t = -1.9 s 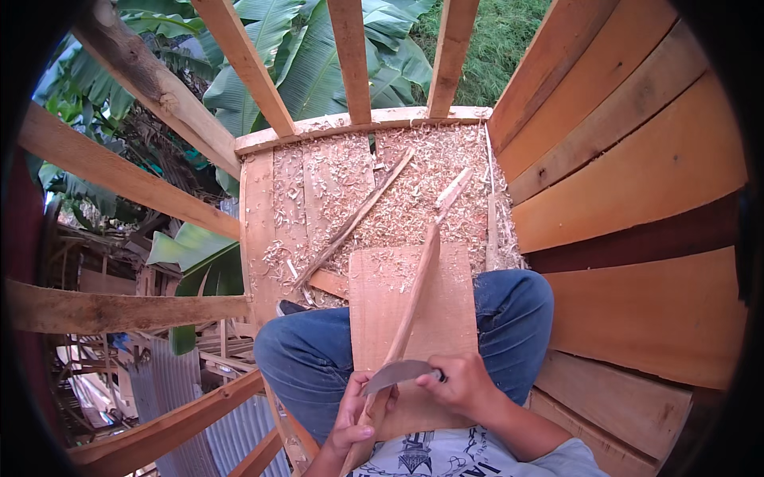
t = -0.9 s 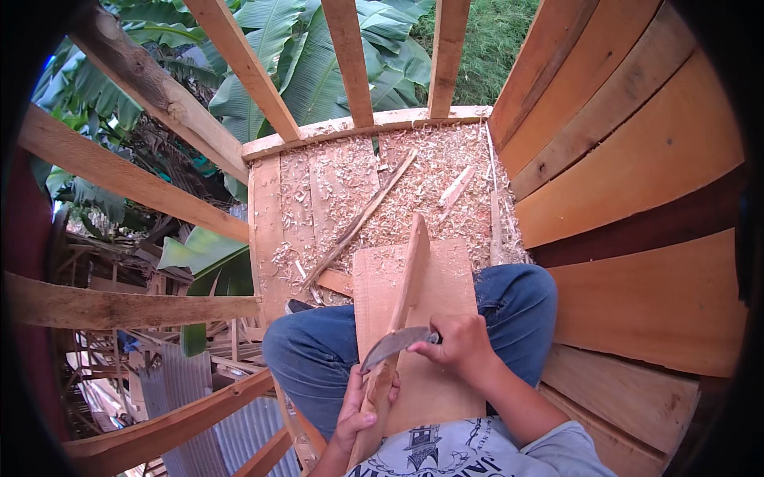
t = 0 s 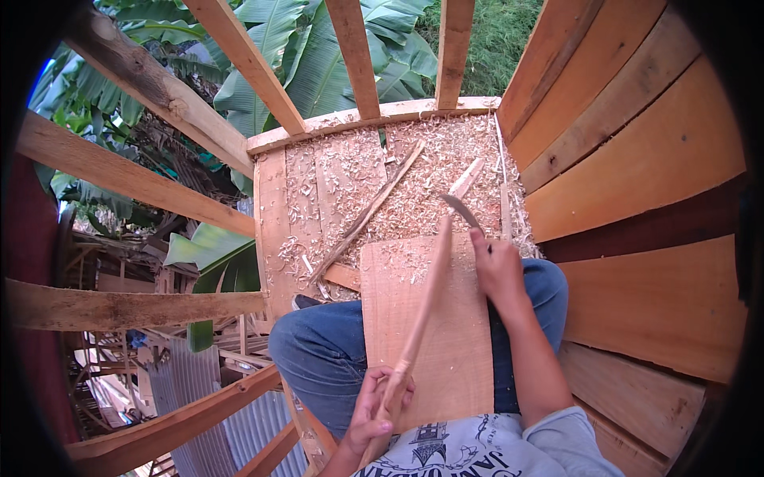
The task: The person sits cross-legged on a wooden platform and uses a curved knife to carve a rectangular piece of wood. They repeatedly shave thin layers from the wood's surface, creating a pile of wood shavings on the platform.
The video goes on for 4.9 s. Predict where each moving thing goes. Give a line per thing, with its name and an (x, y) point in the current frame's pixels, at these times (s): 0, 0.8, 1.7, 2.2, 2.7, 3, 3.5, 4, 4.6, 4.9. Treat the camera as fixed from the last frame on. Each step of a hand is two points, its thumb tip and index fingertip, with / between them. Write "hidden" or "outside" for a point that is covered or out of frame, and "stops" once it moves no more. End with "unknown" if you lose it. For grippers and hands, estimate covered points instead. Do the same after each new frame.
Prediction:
curved knife: (467, 215) (431, 270) (481, 214) (437, 273) (469, 220) (481, 253) (446, 314) (511, 257) (474, 309) (508, 220)
notched wooden piece: (414, 342) (398, 332) (406, 338) (402, 332) (410, 341) (410, 341) (415, 356) (414, 355) (419, 364) (419, 362)
left hand: (390, 424)/(395, 369) (374, 414)/(387, 360) (376, 420)/(390, 367) (374, 411)/(388, 363) (384, 426)/(389, 372) (393, 425)/(392, 369) (411, 424)/(397, 371) (406, 436)/(394, 380) (427, 425)/(402, 376) (429, 426)/(404, 376)
right hand: (469, 232)/(482, 261) (437, 270)/(456, 282) (482, 232)/(493, 257) (434, 283)/(466, 285) (476, 236)/(489, 258) (477, 275)/(488, 296) (443, 324)/(472, 321) (508, 252)/(501, 287) (466, 324)/(506, 320) (504, 239)/(527, 247)

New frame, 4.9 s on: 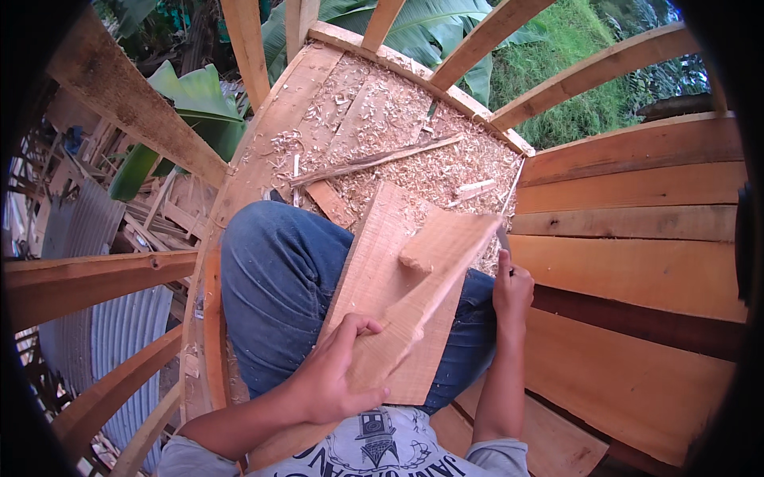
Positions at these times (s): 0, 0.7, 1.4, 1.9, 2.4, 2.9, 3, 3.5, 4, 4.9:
curved knife: (504, 241) (471, 282) (455, 292) (524, 298) (473, 299) (464, 326) (478, 312) (536, 305) (513, 281) (503, 307)
notched wooden piece: (403, 321) (407, 314) (409, 320) (423, 349) (422, 345) (416, 360) (414, 359) (423, 363) (421, 349) (409, 346)
left hand: (388, 393)/(377, 329) (389, 387)/(376, 324) (390, 394)/(376, 330) (400, 416)/(392, 360) (408, 408)/(398, 348) (402, 413)/(393, 356) (403, 413)/(394, 355) (411, 414)/(403, 358) (407, 413)/(398, 354) (393, 414)/(383, 351)
right hand: (497, 253)/(501, 271) (465, 289)/(486, 302) (450, 303)/(467, 315) (516, 311)/(505, 335) (472, 304)/(484, 317) (464, 339)/(474, 349) (478, 326)/(490, 339) (533, 319)/(522, 347) (512, 290)/(509, 311) (477, 328)/(470, 343)

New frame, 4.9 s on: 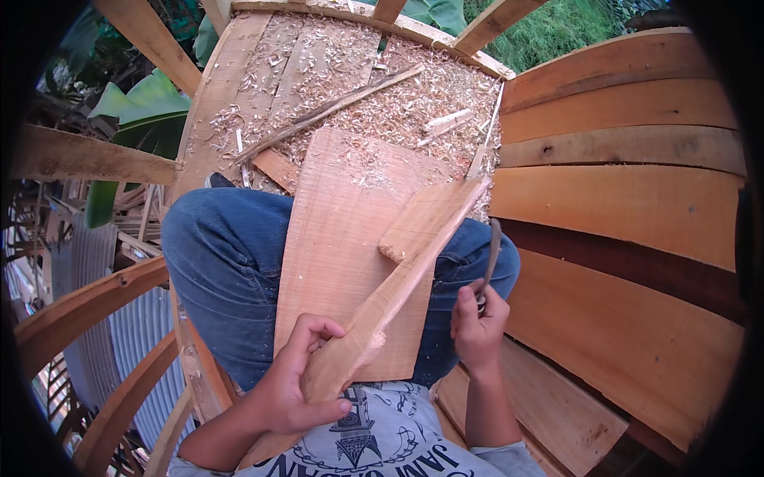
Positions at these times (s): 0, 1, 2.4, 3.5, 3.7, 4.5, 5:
curved knife: (493, 256) (420, 274) (411, 300) (451, 229) (464, 216) (448, 217) (405, 255)
notched wooden piece: (369, 322) (369, 312) (376, 321) (369, 306) (364, 303) (361, 301) (371, 304)
left hand: (355, 407)/(341, 330) (344, 401)/(337, 323) (346, 405)/(340, 332) (337, 402)/(329, 324) (338, 402)/(327, 322) (332, 398)/(324, 315) (334, 404)/(329, 323)
right hand: (461, 287)/(457, 305) (448, 287)/(459, 270) (438, 305)/(447, 293) (440, 274)/(453, 276) (465, 247)/(473, 255) (443, 254)/(449, 253) (431, 284)/(439, 280)

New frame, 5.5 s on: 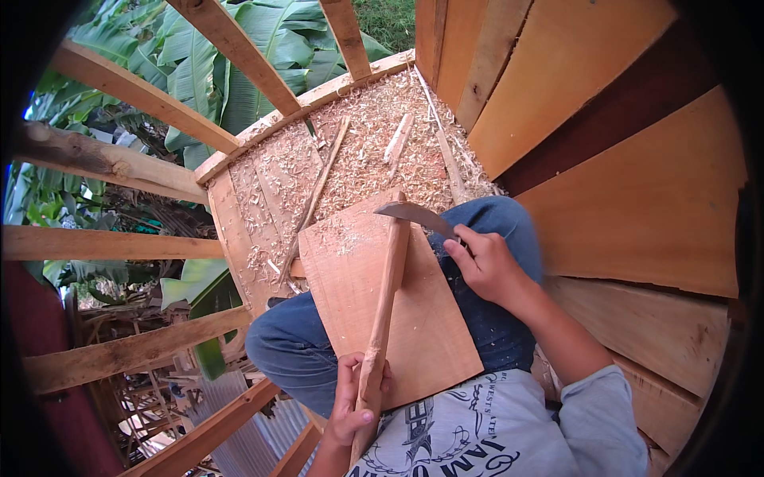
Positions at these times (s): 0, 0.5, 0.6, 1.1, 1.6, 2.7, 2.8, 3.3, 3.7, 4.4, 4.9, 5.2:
curved knife: (425, 218) (388, 314) (448, 179) (416, 239) (428, 221) (404, 215) (405, 211) (373, 294) (402, 283) (431, 225) (418, 244) (427, 213)
notched wooden piece: (380, 330) (379, 336) (381, 334) (387, 335) (387, 336) (370, 335) (370, 331) (373, 337) (376, 339) (383, 343) stops
left hand: (375, 415)/(368, 358) (375, 415)/(365, 359) (380, 419)/(367, 362) (383, 422)/(372, 364) (390, 420)/(372, 364) (373, 418)/(360, 360) (373, 418)/(360, 359) (370, 418)/(359, 360) (377, 420)/(362, 363) (389, 423)/(367, 367) (391, 425)/(367, 369) (391, 430)/(368, 369)
right hand: (442, 256)/(452, 254) (423, 299)/(434, 289) (443, 238)/(450, 243) (435, 273)/(448, 272) (442, 265)/(457, 264) (417, 267)/(434, 268) (421, 253)/(436, 256) (405, 301)/(421, 293) (421, 292)/(443, 291) (439, 262)/(464, 264) (432, 263)/(463, 259) (436, 246)/(463, 244)

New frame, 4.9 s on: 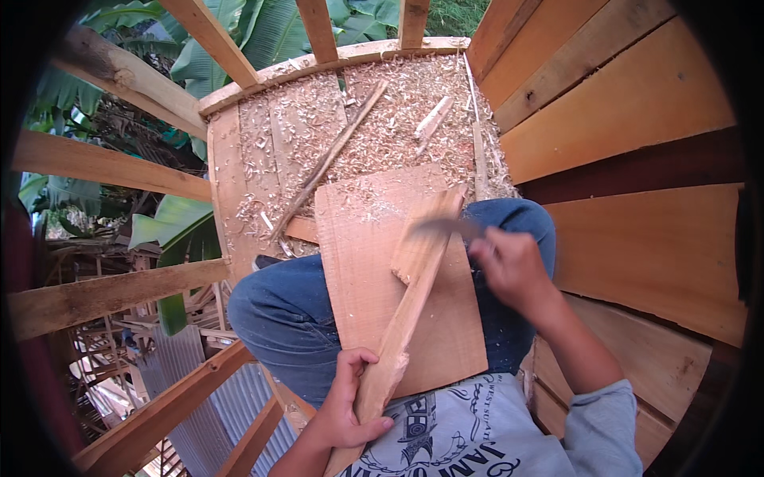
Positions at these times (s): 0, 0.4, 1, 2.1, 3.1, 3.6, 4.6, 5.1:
curved knife: (452, 227) (469, 197) (482, 256) (448, 282) (524, 169) (475, 257) (506, 193) (431, 133)
notched wooden piece: (400, 330) (401, 328) (402, 338) (413, 332) (418, 337) (415, 333) (399, 332) (333, 316)
left hand: (396, 419)/(373, 353) (397, 424)/(374, 354) (394, 430)/(372, 361) (404, 422)/(379, 356) (400, 430)/(377, 364) (406, 423)/(381, 358) (384, 424)/(365, 353) (321, 407)/(327, 337)
right hand: (466, 250)/(493, 252) (473, 233)/(497, 237) (486, 269)/(505, 280) (472, 262)/(505, 261) (524, 209)/(520, 212) (488, 245)/(513, 251) (492, 214)/(503, 240) (428, 155)/(430, 181)

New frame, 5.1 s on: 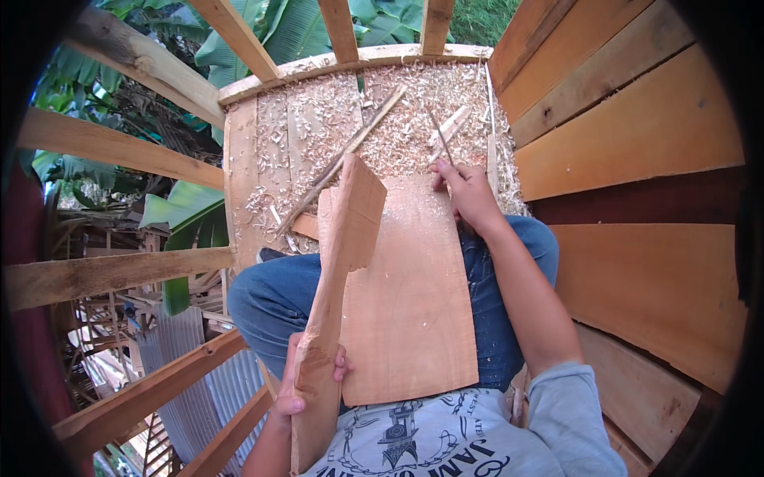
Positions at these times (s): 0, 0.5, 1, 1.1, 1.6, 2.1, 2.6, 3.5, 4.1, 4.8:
curved knife: (443, 143) (449, 149) (396, 265) (369, 280) (358, 276) (392, 253) (362, 294) (390, 280) (490, 220) (496, 198)
notched wooden piece: (326, 316) (340, 317) (340, 321) (340, 318) (337, 319) (339, 319) (338, 324) (354, 325) (385, 339) (387, 334)
left hand: (302, 402)/(319, 335) (310, 385)/(337, 327) (310, 382)/(339, 320) (310, 381)/(339, 320) (309, 376)/(345, 328) (304, 376)/(344, 323) (308, 373)/(348, 330) (322, 393)/(350, 346) (353, 417)/(368, 358) (359, 421)/(368, 357)
right hand: (437, 165)/(438, 191) (441, 170)/(443, 194) (402, 277)/(416, 276) (383, 294)/(404, 292) (369, 288)/(401, 279) (400, 266)/(426, 277) (373, 306)/(411, 296) (402, 292)/(443, 283) (482, 243)/(493, 259) (491, 230)/(511, 249)

